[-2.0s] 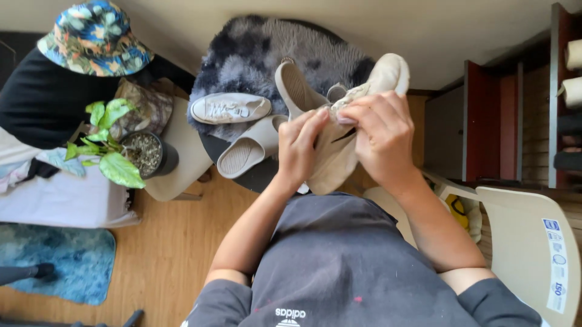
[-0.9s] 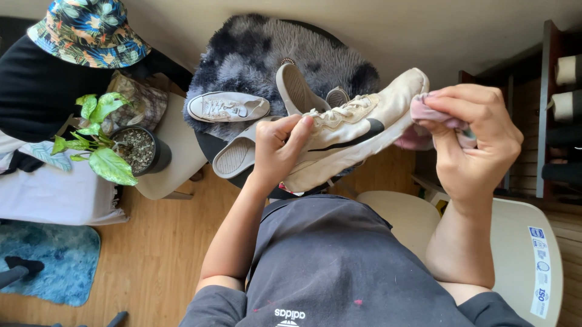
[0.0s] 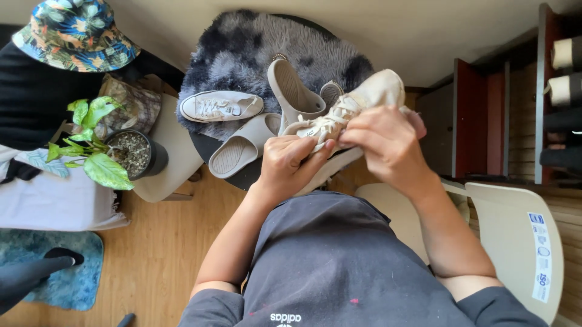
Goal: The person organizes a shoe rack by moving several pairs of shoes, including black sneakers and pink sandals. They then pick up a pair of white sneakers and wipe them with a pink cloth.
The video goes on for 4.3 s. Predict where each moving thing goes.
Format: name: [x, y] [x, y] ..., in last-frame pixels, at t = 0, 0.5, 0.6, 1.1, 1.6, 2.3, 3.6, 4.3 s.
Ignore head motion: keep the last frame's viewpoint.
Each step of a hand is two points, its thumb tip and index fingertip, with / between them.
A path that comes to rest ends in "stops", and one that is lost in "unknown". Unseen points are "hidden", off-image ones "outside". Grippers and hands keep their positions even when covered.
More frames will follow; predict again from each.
white sneaker with black swoosh: [338, 125] [341, 120] [339, 119] [343, 129] [349, 128] [398, 143] [425, 118] [423, 109]
pink cloth: [414, 124] [415, 134] [367, 143] hidden hidden [473, 185] [382, 144] [479, 188]
left hand: [328, 142]/[314, 157] [326, 138]/[317, 152] [328, 141]/[319, 154] [329, 146]/[318, 159] [335, 144]/[324, 157] [349, 141]/[329, 156] [369, 127]/[382, 138] [368, 113]/[376, 133]
right hand: [363, 125]/[341, 138] [351, 130]/[334, 142] [360, 119]/[353, 128] [391, 96]/[371, 114] [394, 100]/[375, 117] [482, 185]/[507, 170] [381, 138]/[385, 131] [515, 196]/[550, 170]

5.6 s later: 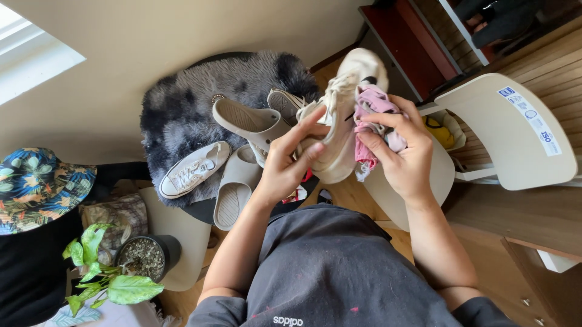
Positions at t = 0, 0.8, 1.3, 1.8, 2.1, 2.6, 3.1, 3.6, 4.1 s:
white sneaker with black swoosh: [341, 116] [332, 129] [320, 129] [323, 111] [316, 124] [331, 115] [329, 116] [330, 145] [331, 124]
pink cloth: [373, 127] [338, 147] [345, 141] [336, 147] [346, 140] [321, 160] [318, 156] [435, 119] [360, 133]
left hand: [323, 148]/[321, 110] [284, 131]/[309, 122] [293, 140]/[312, 120] [297, 145]/[315, 123] [288, 139]/[308, 121] [280, 130]/[305, 112] [275, 128]/[301, 113] [235, 146]/[269, 138] [340, 200]/[335, 186]
right hand: [357, 131]/[362, 118] [327, 161]/[324, 165] [324, 156]/[330, 155] [313, 162]/[322, 159] [324, 153]/[336, 156] [310, 163]/[315, 170] [307, 163]/[309, 172] [417, 134]/[430, 133] [352, 160]/[328, 154]

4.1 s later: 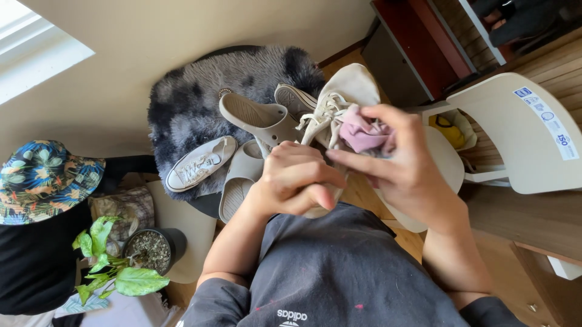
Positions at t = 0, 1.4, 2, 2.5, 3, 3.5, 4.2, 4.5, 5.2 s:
white sneaker with black swoosh: [333, 123] [333, 101] [336, 107] [336, 103] [333, 104] [340, 106] [309, 105] [310, 108] [310, 111]
pink cloth: [364, 132] [331, 154] [347, 140] [324, 161] [315, 161] [320, 160] [380, 126] [363, 142] [328, 143]
left hand: [342, 200]/[338, 185] [307, 124]/[284, 146] [307, 132]/[283, 151] [305, 125]/[281, 147] [305, 125]/[281, 146] [307, 124]/[285, 145] [264, 128]/[249, 141] [269, 125]/[248, 143] [276, 125]/[255, 144]
right hand: [356, 159]/[331, 153] [322, 159]/[324, 162] [330, 145]/[340, 143] [324, 168]/[326, 158] [312, 167]/[310, 177] [309, 165]/[311, 169] [391, 109]/[397, 104] [380, 101]/[389, 91] [326, 122]/[316, 117]

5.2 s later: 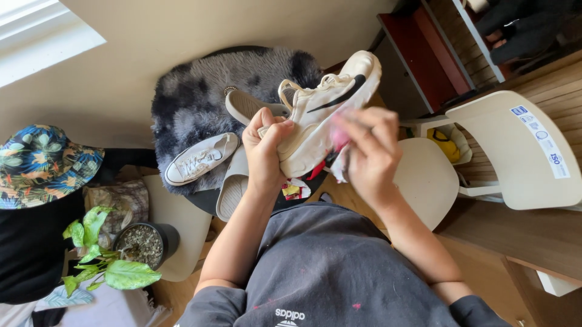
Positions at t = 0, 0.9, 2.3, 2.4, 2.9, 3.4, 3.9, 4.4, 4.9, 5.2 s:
white sneaker with black swoosh: [326, 113] [336, 114] [342, 133] [342, 124] [337, 141] [339, 134] [339, 129] [345, 116] [343, 112] [341, 110]
pink cloth: [342, 145] [360, 152] [389, 134] [347, 159] [399, 132] [357, 167] [343, 162] [335, 168] [336, 176] [357, 151]
left hand: [291, 124]/[269, 141] [298, 129]/[277, 141] [304, 148]/[273, 157] [307, 146]/[278, 155] [297, 153]/[264, 161] [299, 156]/[267, 163] [295, 144]/[265, 154] [312, 127]/[283, 141] [322, 119]/[301, 140] [322, 117]/[308, 133]
right hand: [342, 125]/[332, 118] [309, 176]/[303, 171] [403, 124]/[377, 114] [353, 151]/[333, 145] [415, 115]/[389, 114] [370, 157]/[348, 157] [347, 158]/[327, 158] [338, 160]/[322, 160] [337, 161]/[336, 149] [317, 192]/[297, 183]

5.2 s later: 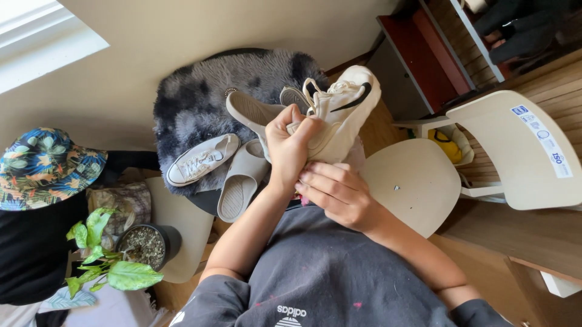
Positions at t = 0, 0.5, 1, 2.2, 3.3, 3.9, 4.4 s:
white sneaker with black swoosh: [336, 114] [331, 117] [327, 125] [337, 105] [328, 140] [315, 150] [331, 118]
pink cloth: [353, 154] [345, 160] [342, 153] [317, 188] [400, 119] [405, 141] [394, 166]
left hand: [318, 121]/[304, 137] [313, 125]/[301, 140] [314, 130]/[306, 141] [320, 119]/[304, 139] [288, 153]/[258, 164] [250, 140]/[232, 139] [224, 125]/[246, 121]
right hand: [314, 196]/[294, 187] [341, 146]/[339, 134] [345, 138]/[330, 142] [306, 184]/[308, 186] [404, 106]/[405, 107] [388, 132]/[394, 121] [391, 145]/[382, 153]

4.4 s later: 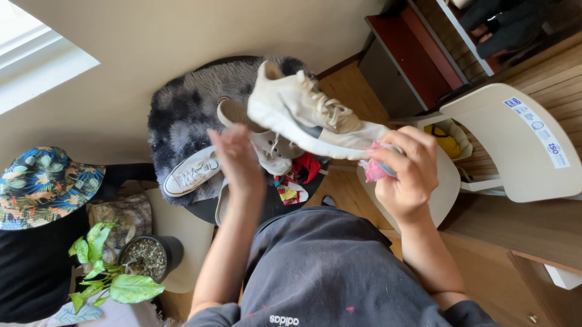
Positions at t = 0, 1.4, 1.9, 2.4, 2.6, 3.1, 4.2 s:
white sneaker with black swoosh: [314, 118] [278, 103] [283, 106] [278, 98] [280, 107] [279, 103] [319, 117]
pink cloth: [379, 162] [332, 177] [347, 170] [332, 175] [345, 172] [325, 174] [363, 127]
left hand: [211, 133]/[234, 127] [253, 107]/[293, 90] [261, 107]/[289, 91] [269, 97]/[277, 92] [244, 98]/[281, 90] [258, 106]/[294, 97] [273, 119]/[305, 119]
right hand: [375, 141]/[367, 149] [348, 167]/[327, 163] [354, 159]/[338, 160] [352, 163]/[332, 163] [366, 159]/[349, 160] [334, 164]/[315, 167] [346, 143]/[371, 112]

